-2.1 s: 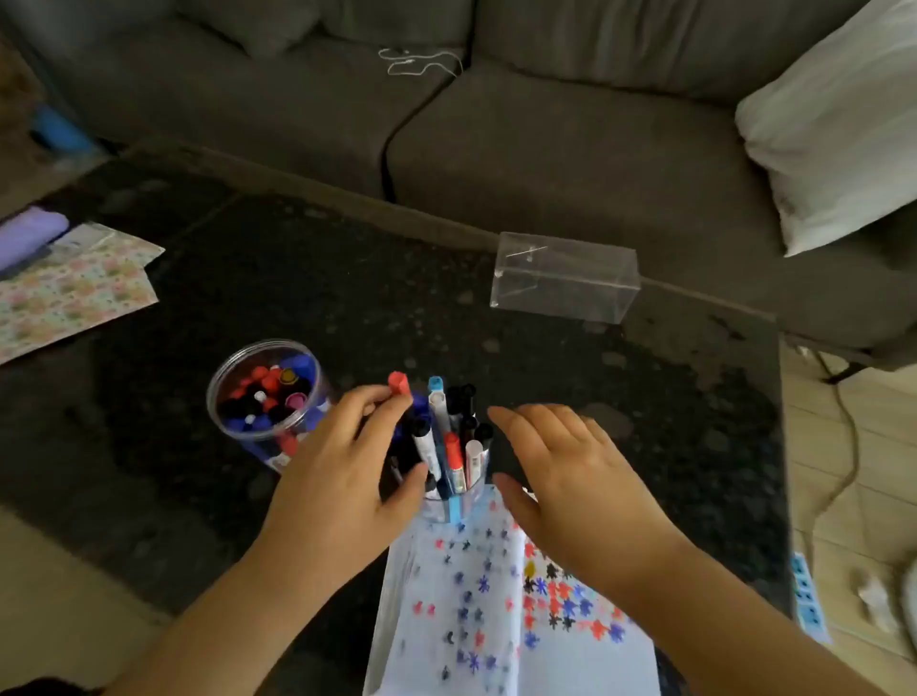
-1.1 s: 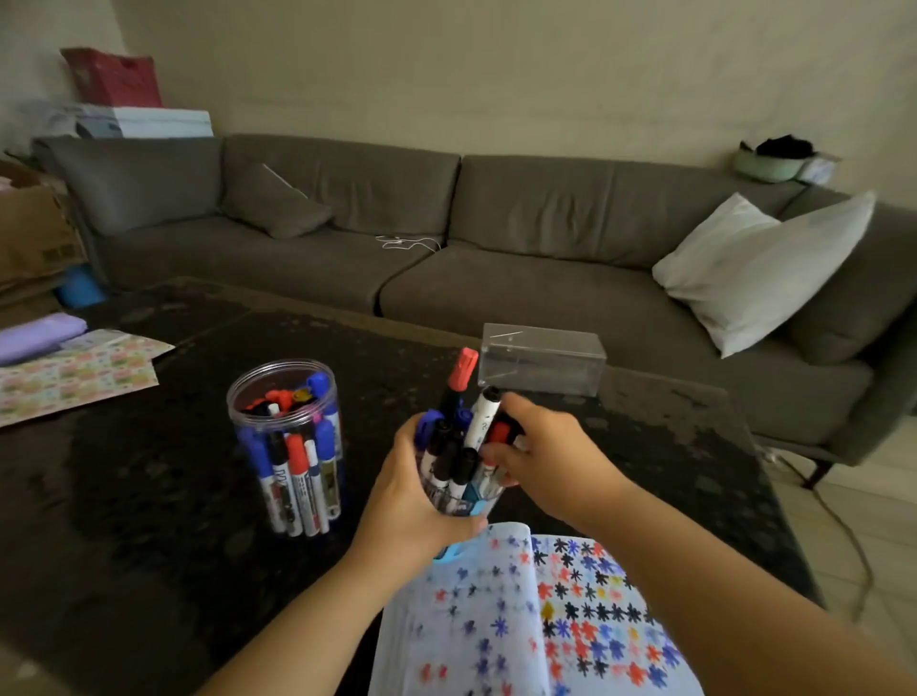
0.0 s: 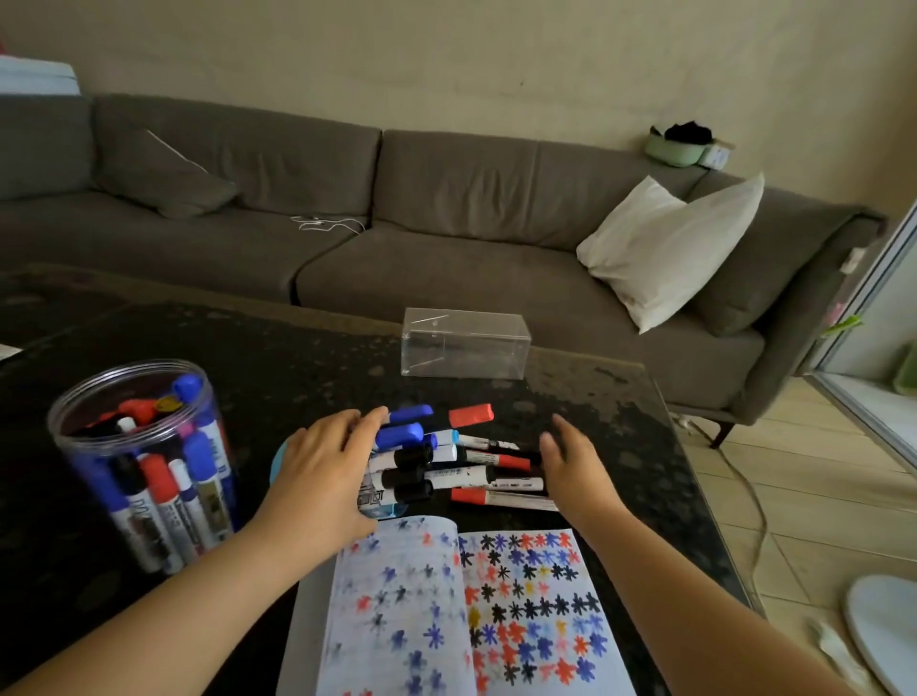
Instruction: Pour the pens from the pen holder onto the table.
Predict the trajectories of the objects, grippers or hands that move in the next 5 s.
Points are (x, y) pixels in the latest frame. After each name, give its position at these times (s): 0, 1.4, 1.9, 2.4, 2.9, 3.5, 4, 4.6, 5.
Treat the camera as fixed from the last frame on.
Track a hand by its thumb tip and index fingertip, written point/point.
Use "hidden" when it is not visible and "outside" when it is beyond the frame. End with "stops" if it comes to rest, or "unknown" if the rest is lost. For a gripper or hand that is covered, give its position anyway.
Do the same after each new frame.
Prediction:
blue divided pen holder: (337, 474) (342, 506) (328, 503) (356, 507) (328, 498) (330, 497) (329, 496) (332, 494) (323, 495)
red-capped marker with dark barrel: (453, 419) (469, 458) (467, 399) stops
black-capped white marker: hidden hidden (533, 473) (509, 480) (484, 488) hidden hidden hidden hidden
blue-capped marker with gold label: (397, 436) (426, 477) (414, 475) (450, 480) (502, 472) (466, 435) stops
bunch of black-capped white markers: (394, 488) (421, 536) (410, 538) (442, 548) (407, 537) (404, 541) (404, 538) (420, 533) (493, 472)
left hand: (389, 515)/(387, 395) (403, 556)/(403, 432) (375, 584)/(381, 449) (398, 605)/(408, 462) (366, 591)/(375, 454) (370, 588)/(376, 452) (377, 575)/(383, 443) (393, 556)/(393, 427) (369, 557)/(363, 429)
right hand: (536, 432)/(552, 405) (499, 463)/(495, 442) (562, 479)/(552, 469) (438, 480)/(436, 467) (527, 472)/(519, 459) (462, 530)/(447, 488) (493, 508)/(476, 449) (420, 505)/(419, 515) (522, 474)/(512, 472)

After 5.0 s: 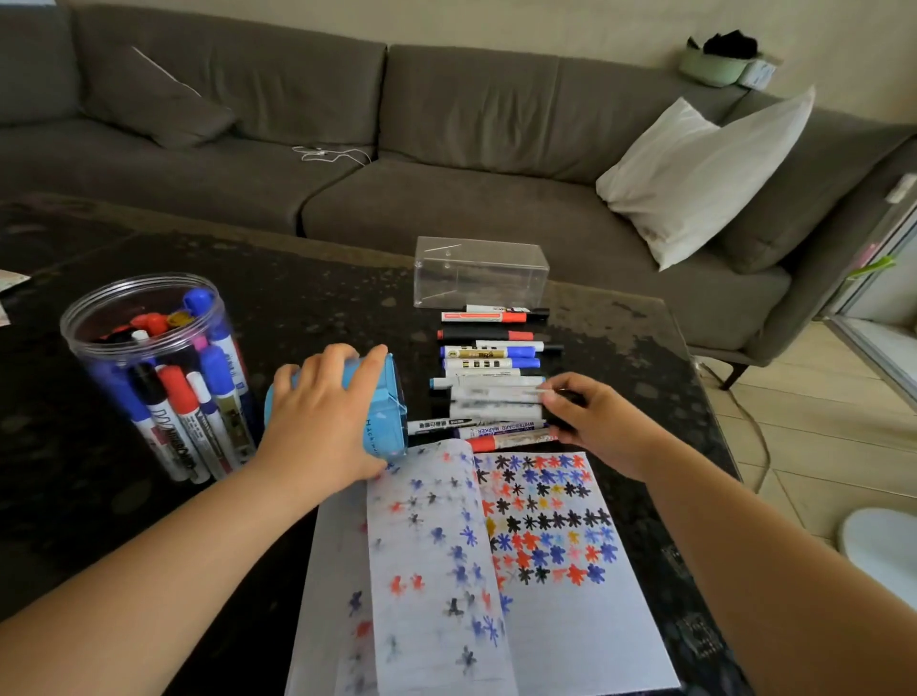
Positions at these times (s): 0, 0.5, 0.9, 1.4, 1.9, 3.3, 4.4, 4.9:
blue divided pen holder: (341, 412) (379, 402) (351, 384) (332, 390) (328, 410) (340, 429) stops
clear round plastic jar: (160, 377) (160, 377) (160, 377) (160, 377) (160, 377) (314, 263) (375, 261) (414, 304)
bunch of black-capped white markers: (509, 397) (487, 392) (480, 402) stops
blue-capped white marker: hidden hidden hidden hidden hidden (406, 257) (479, 376) hidden
left hand: (388, 472)/(378, 350) (413, 465)/(395, 343) (393, 422)/(324, 319) (375, 418)/(303, 339) (370, 442)/(298, 358) (363, 330)/(333, 174) (409, 313)/(415, 194) (449, 345)/(476, 241)
right hand: (538, 399)/(529, 397) (501, 401)/(501, 349) (471, 420)/(463, 383) (406, 490)/(436, 455) (394, 476)/(418, 430) (409, 262)/(404, 242) (529, 362)/(535, 358) (520, 296)/(509, 301)

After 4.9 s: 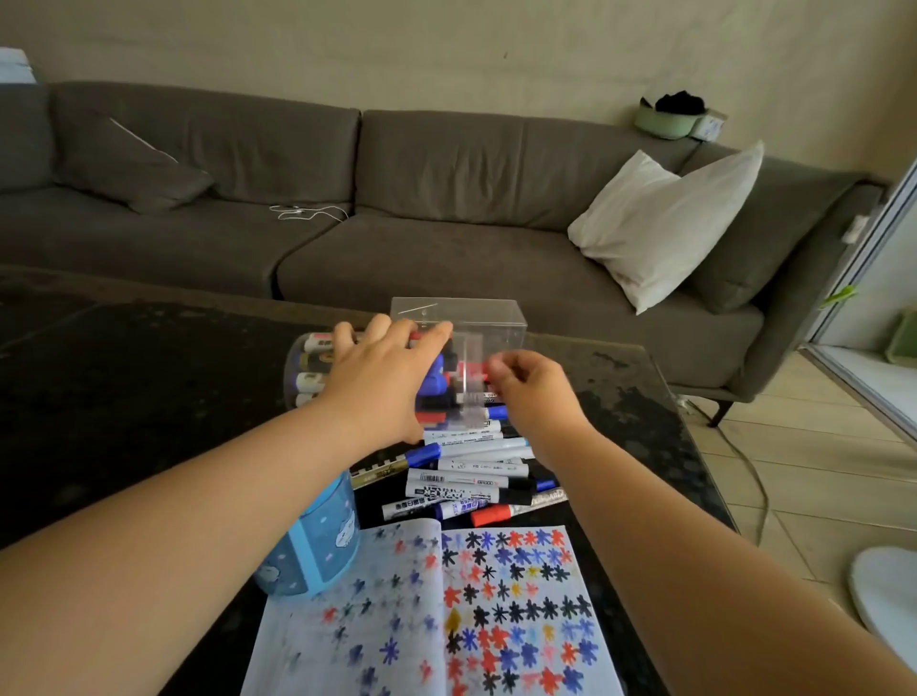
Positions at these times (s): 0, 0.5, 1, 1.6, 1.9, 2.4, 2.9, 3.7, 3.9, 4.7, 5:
clear round plastic jar: (385, 379) (351, 380) (369, 386) (377, 389) (377, 392) (348, 395) (361, 385) (399, 391) (396, 396) (378, 400) (356, 390)
slim white marker with red cap: (473, 373) (503, 419) hidden hidden hidden (479, 444) stops
thin black pen: hidden hidden hidden hidden (479, 399) (481, 382) (494, 415) hidden hidden hidden (491, 414)
red and gold capped marker pair: hidden hidden hidden hidden hidden hidden hidden hidden hidden (470, 379) (523, 383)
left hand: (424, 421)/(448, 311) (395, 421)/(417, 311) (418, 433)/(439, 317) (423, 439)/(455, 329) (425, 438)/(451, 327) (400, 439)/(418, 326) (410, 435)/(415, 313) (442, 434)/(477, 326) (444, 441)/(473, 330) (428, 447)/(432, 330) (405, 437)/(393, 322)
right hand: (497, 364)/(486, 369) (562, 423)/(549, 427) (443, 366)/(423, 354) (476, 376)/(464, 367) (472, 370)/(463, 376) (498, 374)/(500, 371) (505, 395)/(528, 384) (481, 401)/(473, 391) (478, 384)/(472, 380) (464, 396)/(466, 373) (558, 393)/(558, 388)

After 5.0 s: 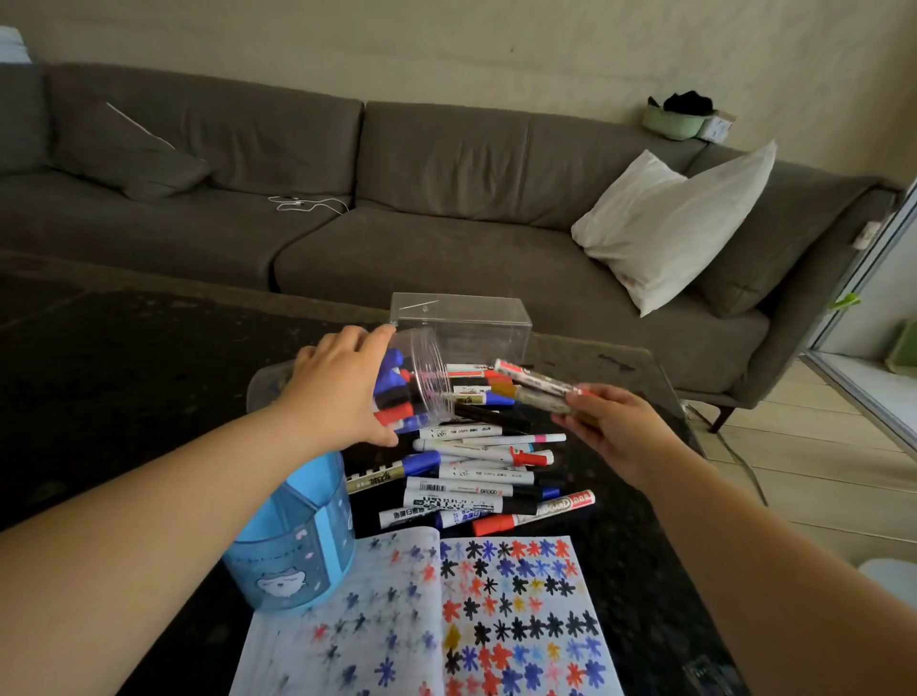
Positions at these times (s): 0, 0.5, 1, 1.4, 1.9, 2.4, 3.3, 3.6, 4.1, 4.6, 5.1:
clear round plastic jar: (354, 389) (387, 392) (380, 417) (373, 416) (378, 416) (335, 399) (364, 405) (341, 394) (397, 393) (395, 394) (383, 404)
red and gold capped marker pair: (533, 387) (500, 470) (500, 470) (500, 470) (500, 470) (500, 470) (500, 470) (500, 470) hidden hidden hidden
bunch of pink and black pens: hidden hidden hidden hidden (468, 442) (482, 424) (466, 456) stops
left hand: (404, 440)/(394, 318) (438, 446)/(431, 318) (426, 470)/(432, 344) (425, 464)/(441, 344) (433, 465)/(446, 344) (391, 445)/(404, 329) (420, 451)/(433, 332) (403, 439)/(409, 320) (444, 465)/(481, 336) (439, 445)/(482, 340) (434, 457)/(460, 339)
right hand: (566, 397)/(565, 392) (462, 369)/(460, 351) (435, 418)/(423, 393) (462, 421)/(460, 400) (458, 420)/(456, 416) (528, 427)/(527, 415) (502, 397)/(488, 406) (548, 429)/(534, 435) (467, 391)/(462, 380) (484, 406)/(463, 415) (489, 399)/(484, 413)

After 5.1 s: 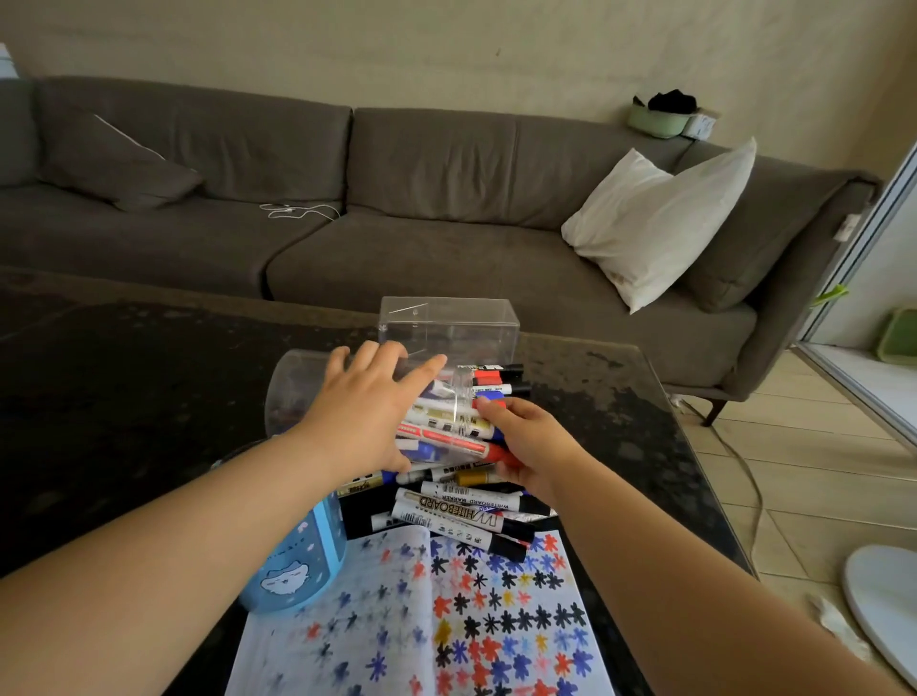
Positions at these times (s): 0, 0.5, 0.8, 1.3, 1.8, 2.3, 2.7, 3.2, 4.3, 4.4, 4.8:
clear round plastic jar: (371, 406) (313, 387) (302, 388) (317, 394) (329, 387) (337, 395) (356, 390) (366, 388) (386, 386) (396, 394) (335, 371)
bunch of red and blue markers: (456, 431) (494, 432) (473, 469) (484, 497) (484, 497) (484, 497) (484, 497) (484, 497) hidden hidden hidden
black-capped white marker: hidden (402, 413) (417, 409) (439, 407) (509, 478) (586, 556) (654, 625) hidden hidden hidden hidden
bunch of red-capped markers: hidden hidden hidden hidden hidden hidden hidden hidden (469, 454) (488, 467) (498, 435)
left hand: (422, 457)/(444, 341) (362, 433)/(375, 322) (352, 431)/(345, 321) (364, 439)/(362, 324) (376, 433)/(369, 316) (385, 443)/(373, 323) (403, 443)/(391, 312) (410, 440)/(398, 311) (387, 461)/(459, 357) (393, 466)/(466, 362) (364, 442)/(410, 326)
right hand: (475, 399)/(471, 412) (527, 414)/(521, 420) (504, 422)/(505, 428) (461, 422)/(459, 416) (490, 435)/(471, 401) (659, 522)/(683, 490) (627, 500)/(626, 452) (530, 444)/(532, 433) (488, 417)/(481, 421) (479, 422)/(472, 417) (517, 426)/(511, 419)

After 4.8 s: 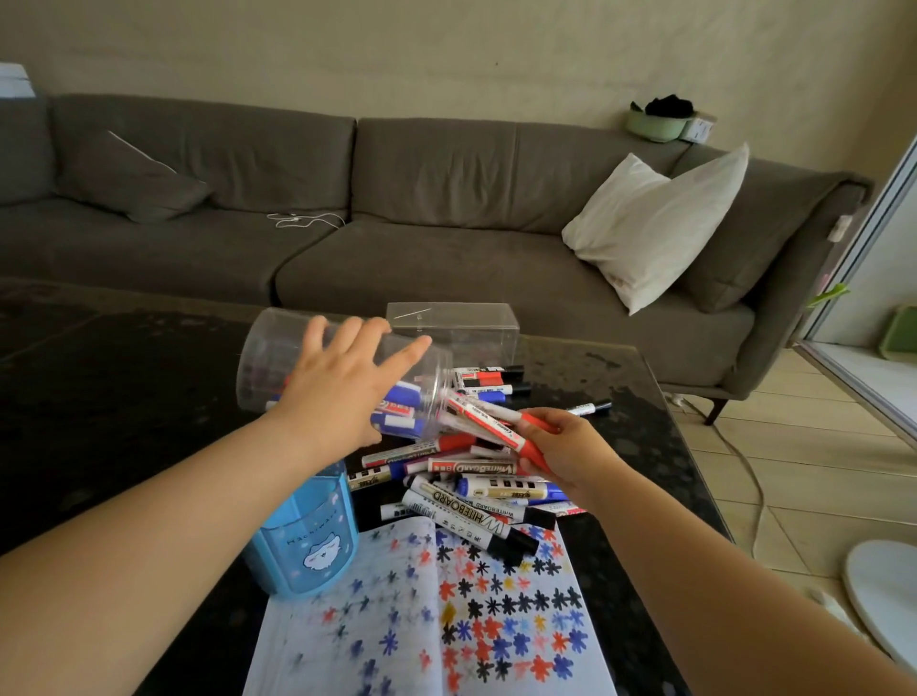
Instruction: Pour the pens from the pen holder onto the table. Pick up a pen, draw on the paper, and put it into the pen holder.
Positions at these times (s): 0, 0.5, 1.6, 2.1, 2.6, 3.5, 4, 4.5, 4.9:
clear round plastic jar: (345, 373) (333, 378) (392, 399) (403, 407) (369, 385) (337, 380) (344, 375) (299, 378) (228, 401)
bunch of red-capped markers: (494, 428) (479, 452) (491, 485) (491, 485) (491, 485) (491, 485) (491, 485) hidden hidden
bunch of blue-capped markers: (398, 406) (390, 399) (437, 439) (440, 446) (462, 417) (471, 444) (463, 441) (460, 442) (440, 447)
left hand: (373, 439)/(414, 331) (398, 423)/(404, 304) (408, 476)/(453, 368) (406, 466)/(468, 381) (389, 451)/(429, 351) (377, 422)/(361, 307) (368, 426)/(332, 316) (331, 406)/(259, 330) (263, 408)/(192, 363)
right hand: (515, 423)/(511, 416) (505, 435)/(495, 414) (438, 422)/(440, 407) (425, 465)/(411, 450) (477, 453)/(471, 436) (500, 468)/(484, 415) (493, 446)/(478, 403) (473, 462)/(474, 412) (441, 454)/(443, 404)

